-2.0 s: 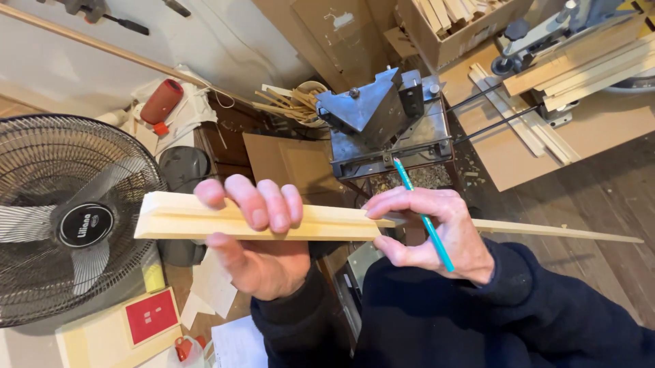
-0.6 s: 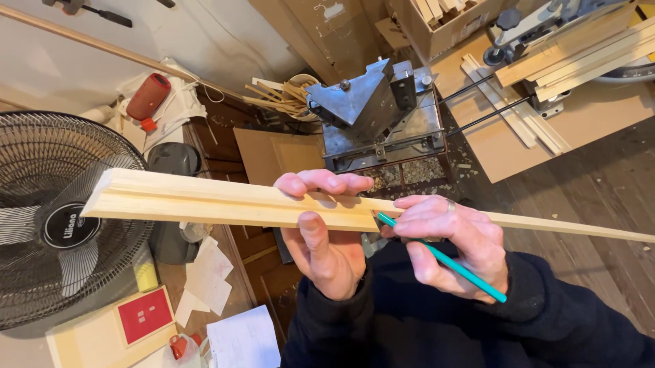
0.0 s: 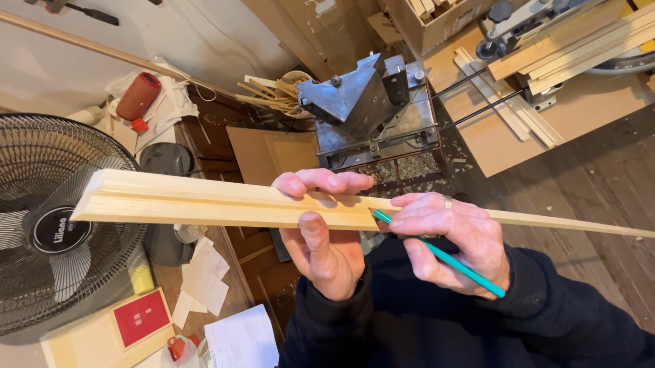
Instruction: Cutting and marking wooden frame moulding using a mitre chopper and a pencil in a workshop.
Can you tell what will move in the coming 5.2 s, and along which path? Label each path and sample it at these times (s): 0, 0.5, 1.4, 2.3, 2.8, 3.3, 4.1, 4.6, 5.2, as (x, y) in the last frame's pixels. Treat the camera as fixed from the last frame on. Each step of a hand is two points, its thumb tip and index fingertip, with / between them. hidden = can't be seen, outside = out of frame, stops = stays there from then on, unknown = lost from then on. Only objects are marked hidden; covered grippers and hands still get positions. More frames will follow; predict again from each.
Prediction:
teal pencil: (438, 252) (442, 252) (643, 226) outside (599, 211) (510, 145) (495, 123) (497, 124) (444, 128)
long wooden moulding strip: (430, 214) (435, 213) (535, 148) (566, 128) (495, 205) (429, 147) (433, 128) (444, 126) (435, 121)
short mitred moulding piece: (225, 212) (224, 211) (427, 54) (468, 104) (457, 111) stops
left hand: (308, 217)/(303, 185) (310, 216)/(306, 182) (510, 51)/(491, 15) (516, 122)/(487, 104) (367, 193)/(377, 175) (320, 163)/(322, 152) (331, 163)/(331, 149) (334, 163)/(331, 156) (333, 164)/(328, 159)
right hand: (405, 237)/(403, 225) (408, 239)/(405, 225) (612, 217)/(618, 216) outside (571, 216)/(568, 202) (487, 151)/(493, 143) (474, 130)/(482, 123) (477, 129)/(485, 124) (425, 133)/(428, 120)

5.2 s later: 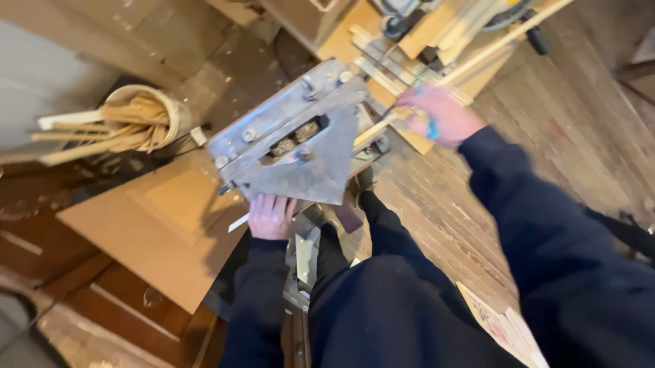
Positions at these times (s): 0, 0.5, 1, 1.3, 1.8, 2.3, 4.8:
teal pencil: (426, 110) (404, 160) (400, 159) (394, 156) (397, 164) (374, 131) (573, 136)
long wooden moulding strip: (409, 104) (411, 106) (403, 107) (396, 110) (400, 106) (395, 104) hidden
left hand: (294, 197)/(286, 195) (296, 195)/(286, 186) (293, 195)/(283, 183) (293, 195)/(283, 185) (292, 197)/(280, 186) (295, 204)/(287, 194) (294, 191)/(285, 181)
right hand: (405, 123)/(399, 105) (396, 143)/(385, 132) (395, 145)/(385, 134) (385, 146)/(377, 141) (389, 147)/(380, 136) (364, 147)/(363, 139) (500, 129)/(501, 119)

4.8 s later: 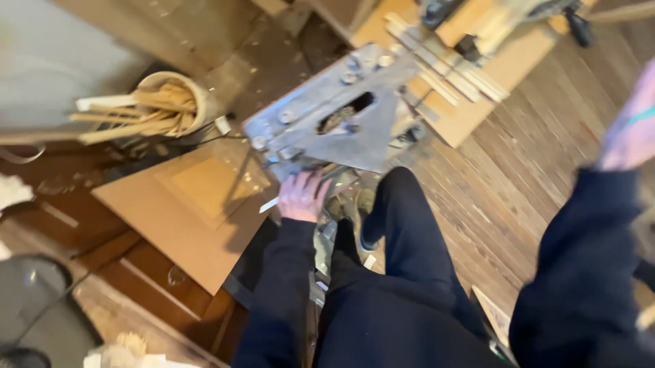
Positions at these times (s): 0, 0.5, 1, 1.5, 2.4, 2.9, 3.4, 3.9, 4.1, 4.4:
teal pencil: (637, 118) (427, 104) (430, 102) (428, 88) (426, 97) (426, 100) (425, 99) (431, 99) stops
right hand: (550, 112)/(551, 101) (419, 85)/(416, 86) (414, 86)/(420, 88) (419, 82)/(420, 95) (415, 80)/(410, 85) (411, 83)/(413, 90) (405, 88)/(407, 84) (415, 80)/(417, 88) (417, 80)/(413, 89) (415, 74)/(411, 86)

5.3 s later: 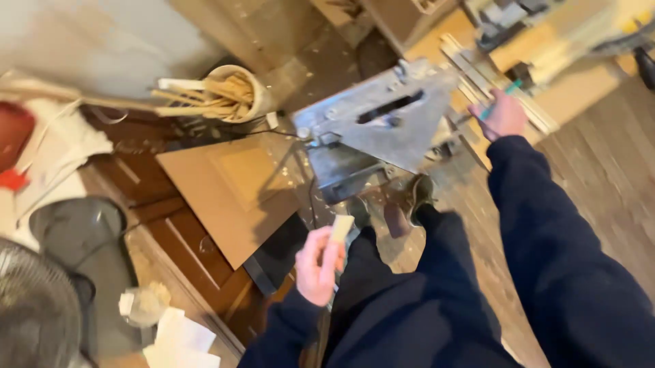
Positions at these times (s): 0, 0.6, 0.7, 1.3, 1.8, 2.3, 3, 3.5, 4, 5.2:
teal pencil: (499, 100) outside outside (550, 135) (485, 140) (483, 139) (611, 155) outside (603, 223) outside
short mitred moulding piece: (473, 94) (619, 192) (622, 241) (510, 113) (459, 128) (482, 123) (608, 74) outside (582, 206) outside
short mitred moulding piece: (336, 245) (407, 246) (437, 217) (446, 83) (422, 108) (439, 99) (563, 82) outside hidden hidden
left hand: (337, 244)/(339, 233) (399, 240)/(421, 203) (428, 202)/(450, 164) (456, 138)/(455, 73) (430, 150)/(424, 101) (510, 130)/(467, 64) (563, 191)/(527, 99) (372, 289)/(370, 271) (521, 234)/(520, 205) outside
right hand: (466, 108)/(490, 92) (583, 159)/(597, 133) (584, 185)/(583, 157) (459, 164)/(471, 125) (422, 165)/(428, 117) (426, 161)/(433, 136) (534, 139)/(534, 109) outside (557, 227)/(561, 210) outside

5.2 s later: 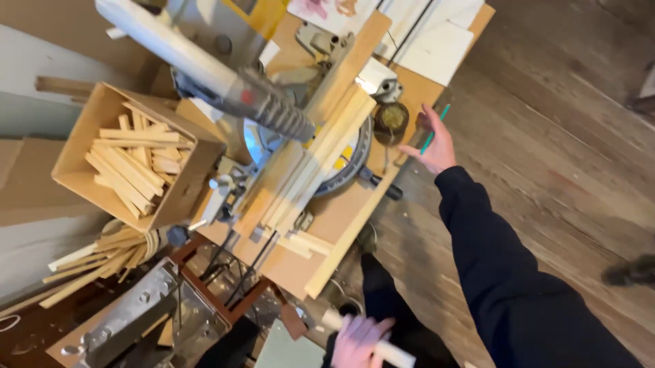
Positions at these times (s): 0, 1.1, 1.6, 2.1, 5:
teal pencil: (435, 130) outside outside outside hidden
short mitred moulding piece: (368, 339) (298, 364) (287, 365) (288, 367) (528, 255)
mate cup with metal straw: (390, 121) (478, 357) outside outside outside
left hand: (385, 340)/(387, 323) (304, 358)/(301, 354) outside/(284, 363) outside/(291, 367) (547, 256)/(532, 253)
right hand: (400, 147)/(425, 102) outside/(514, 341) outside outside outside

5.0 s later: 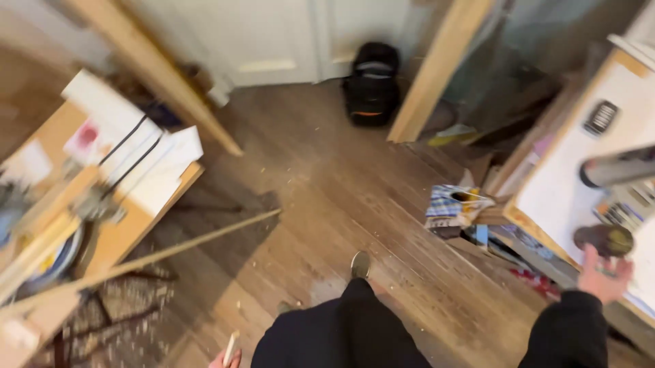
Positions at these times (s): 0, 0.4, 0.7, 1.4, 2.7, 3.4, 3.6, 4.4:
teal pencil: hidden (338, 265) outside outside outside outside outside outside
long wooden moulding strip: (143, 262) (143, 262) (143, 262) (156, 276) outside outside outside outside
short mitred moulding piece: (229, 350) outside outside outside outside outside outside outside
left hand: (243, 353)/(239, 349) outside outside (3, 356)/outside outside outside outside outside
right hand: (588, 250)/(625, 256) (327, 271)/(326, 264) outside outside outside outside outside outside

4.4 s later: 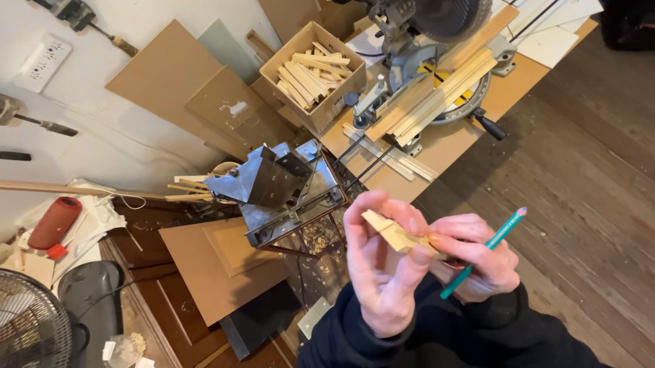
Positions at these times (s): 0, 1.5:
teal pencil: (483, 254) (468, 266)
short mitred moulding piece: (404, 242) (394, 257)
left hand: (423, 253)/(370, 194) (395, 271)/(388, 227)
right hand: (416, 251)/(441, 236) (401, 266)/(424, 246)

